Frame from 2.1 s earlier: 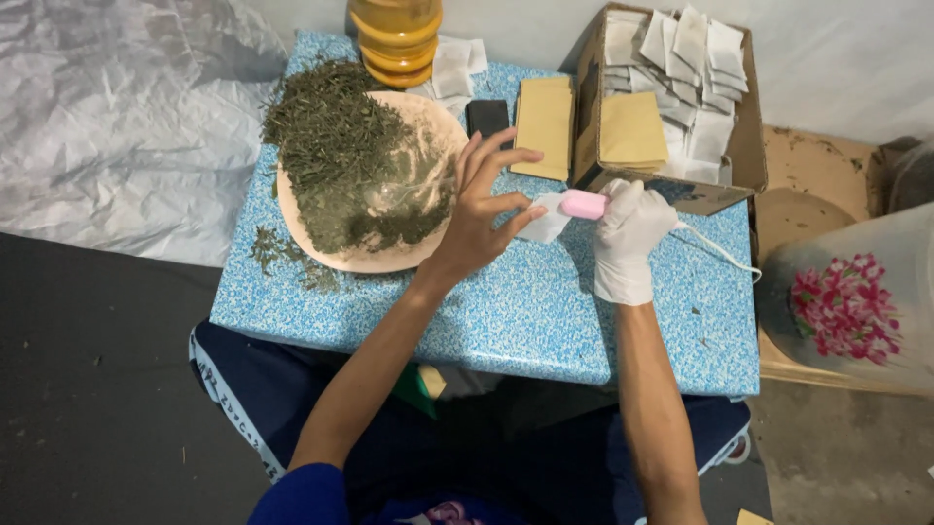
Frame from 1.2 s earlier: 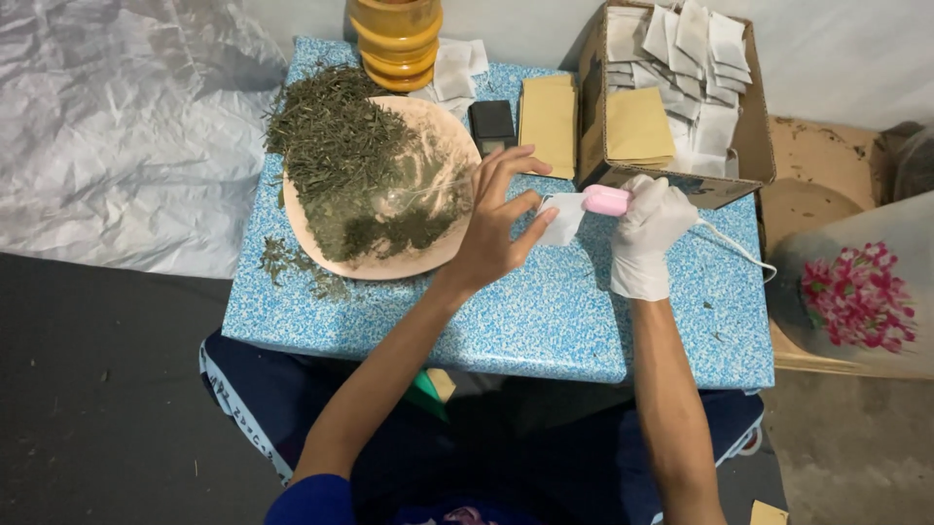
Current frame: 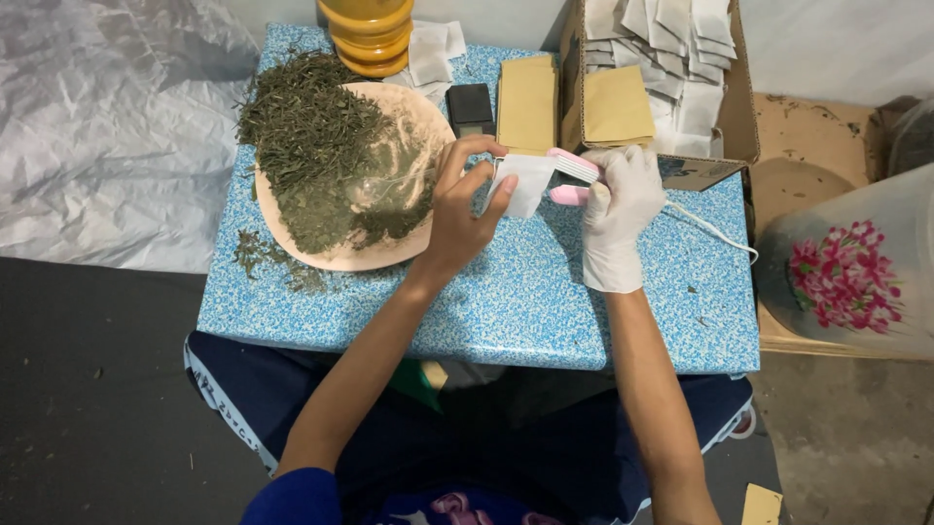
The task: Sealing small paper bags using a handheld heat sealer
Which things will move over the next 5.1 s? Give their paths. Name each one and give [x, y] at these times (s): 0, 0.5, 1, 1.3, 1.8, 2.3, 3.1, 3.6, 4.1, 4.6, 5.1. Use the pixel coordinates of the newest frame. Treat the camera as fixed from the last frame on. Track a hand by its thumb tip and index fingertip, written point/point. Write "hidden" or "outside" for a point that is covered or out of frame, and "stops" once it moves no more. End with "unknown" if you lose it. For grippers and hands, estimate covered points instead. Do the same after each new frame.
pink handheld heat sealer: [582, 178] [577, 179] [574, 186] [578, 192] [574, 193] [556, 181] [551, 184] [550, 185] [538, 198] [532, 202] [533, 204]
small white paper tea bag: [522, 185] [524, 186] [528, 187] [529, 189] [529, 191] [530, 201] [530, 202] [530, 204] [507, 211] stops
left hand: [513, 177]/[495, 191] [515, 176]/[494, 190] [520, 177]/[502, 190] [522, 178]/[502, 191] [523, 181]/[503, 194] [528, 188]/[515, 193] [529, 194]/[522, 192] [530, 192]/[521, 194] [548, 218]/[529, 189] [546, 214]/[523, 207] [552, 223]/[522, 203]
right hand: [596, 195]/[584, 169] [601, 178]/[592, 179] [602, 171]/[589, 183] [599, 176]/[582, 187] [601, 169]/[588, 187] [589, 155]/[583, 174] [585, 163]/[578, 177] [587, 163]/[576, 180] [563, 170]/[560, 184] [547, 176]/[553, 187] [545, 197]/[557, 186]

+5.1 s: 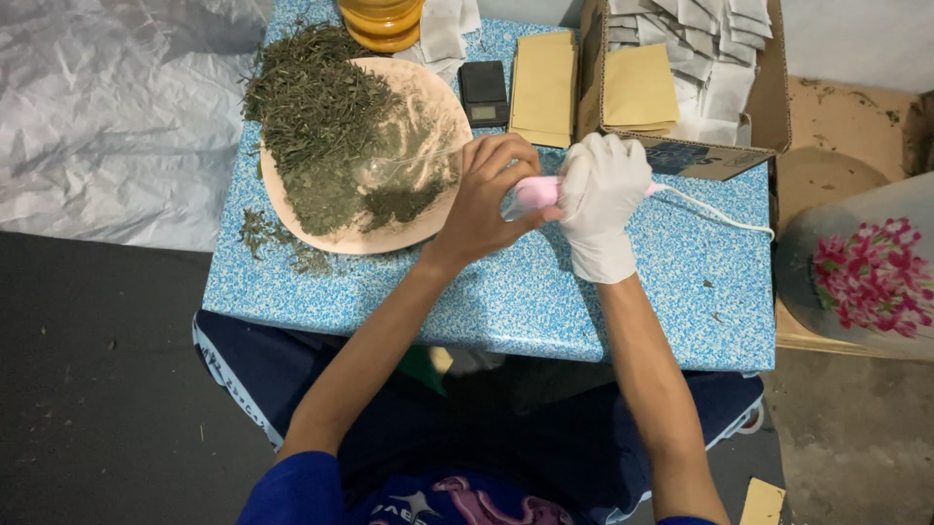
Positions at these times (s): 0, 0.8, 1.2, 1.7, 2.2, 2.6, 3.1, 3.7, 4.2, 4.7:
pink handheld heat sealer: [547, 193] [575, 179] [577, 178] [579, 176] [583, 176] [594, 171] [600, 171] [623, 163] [585, 167] [568, 172]
small white paper tea bag: [517, 206] [555, 201] [551, 200] [552, 200] [553, 198] [542, 190] [541, 183] [543, 181] [545, 192] [539, 192]
left hand: [566, 213]/[535, 191] [559, 194]/[536, 201] [556, 190]/[535, 200] [557, 190]/[533, 201] [556, 188]/[534, 199] [546, 178]/[532, 186] [538, 168]/[516, 184] [540, 172]/[514, 184] [545, 183]/[534, 195] [540, 182]/[529, 183]
right hand: [560, 186]/[572, 174] [603, 149]/[604, 161] [606, 145]/[602, 166] [615, 144]/[609, 167] [621, 144]/[609, 158] [632, 141]/[619, 158] [640, 142]/[626, 164] [628, 133]/[633, 155] [621, 153]/[597, 163] [607, 160]/[588, 167]

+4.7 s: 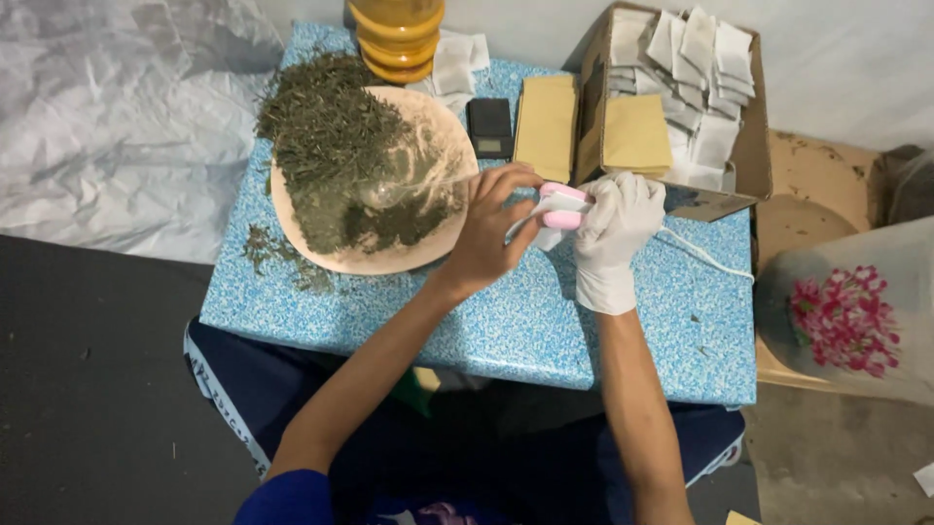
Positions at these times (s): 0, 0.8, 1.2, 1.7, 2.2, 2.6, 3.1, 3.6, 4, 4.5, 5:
pink handheld heat sealer: [571, 207] [573, 210] [570, 208] [546, 228] [553, 227] [561, 233] [562, 232] [575, 223] [580, 222] [583, 218] [589, 219]
small white paper tea bag: [543, 225] [548, 230] [549, 232] hidden hidden hidden [531, 242] [552, 238] stops
left hand: [544, 215]/[534, 216] [547, 214]/[542, 215] [550, 217]/[541, 220] [561, 244]/[536, 228] [565, 241]/[544, 231] [571, 249]/[551, 237] [571, 251]/[550, 228] [557, 233]/[544, 231] [562, 231]/[545, 229] stops
right hand: [608, 199]/[588, 203] [611, 192]/[594, 207] [611, 192]/[593, 207] [562, 214]/[560, 215] [579, 202]/[568, 214] [591, 197]/[567, 218] [575, 199]/[577, 225] [613, 190]/[592, 208] [619, 193]/[597, 209] [631, 190]/[602, 207] [638, 189]/[607, 206]

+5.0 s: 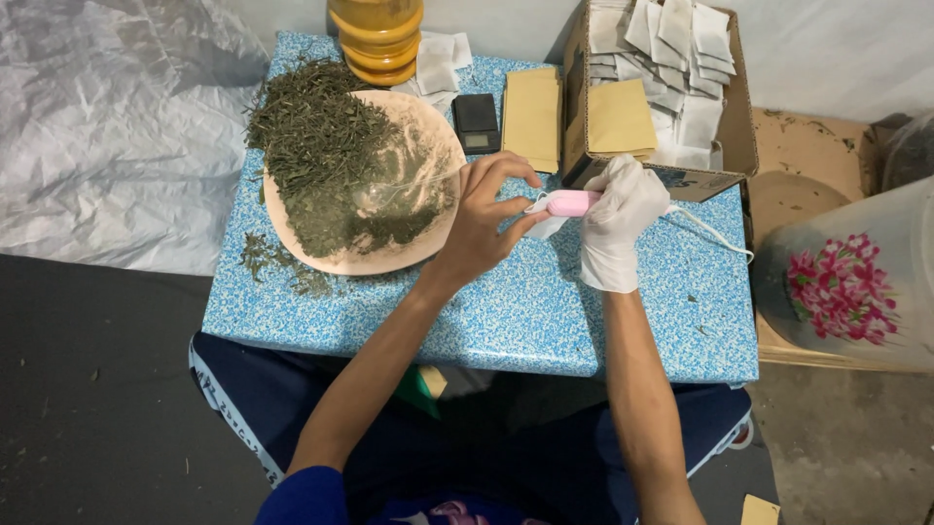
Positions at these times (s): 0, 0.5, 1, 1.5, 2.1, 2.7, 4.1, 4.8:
pink handheld heat sealer: [578, 203] [596, 199] [602, 185] [568, 193] [552, 187] [581, 175] [556, 183] [548, 194]
small white paper tea bag: [544, 220] [539, 214] [522, 195] [561, 228] [548, 219] [520, 186] [520, 187] [509, 205]
left hand: [552, 211]/[530, 213] [543, 205]/[523, 209] [516, 193]/[503, 197] [557, 226]/[543, 221] [545, 214]/[542, 212] [514, 182]/[519, 184] [517, 190]/[512, 193] [517, 197]/[516, 196]
right hand: [623, 169]/[595, 189] [655, 169]/[618, 189] [643, 153]/[615, 170] [609, 165]/[585, 170] [576, 170]/[567, 185] [593, 162]/[604, 177] [516, 215]/[556, 182] [513, 216]/[551, 194]

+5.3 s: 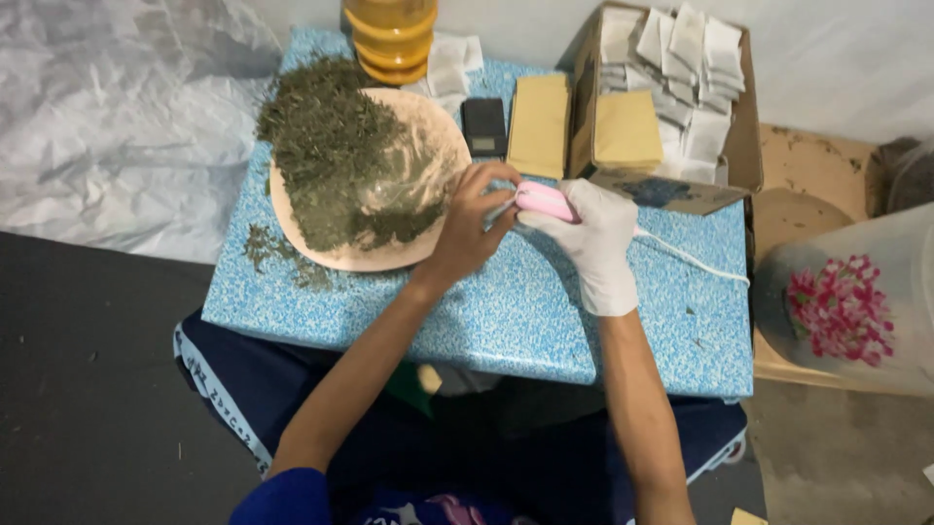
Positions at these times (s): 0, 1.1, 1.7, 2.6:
left hand: [524, 205]/[520, 205] [545, 215]/[520, 217] [554, 225]/[529, 224] [558, 221]/[532, 223]
right hand: [517, 221]/[556, 203] [526, 220]/[546, 211] [561, 193]/[571, 211] [552, 201]/[571, 203]

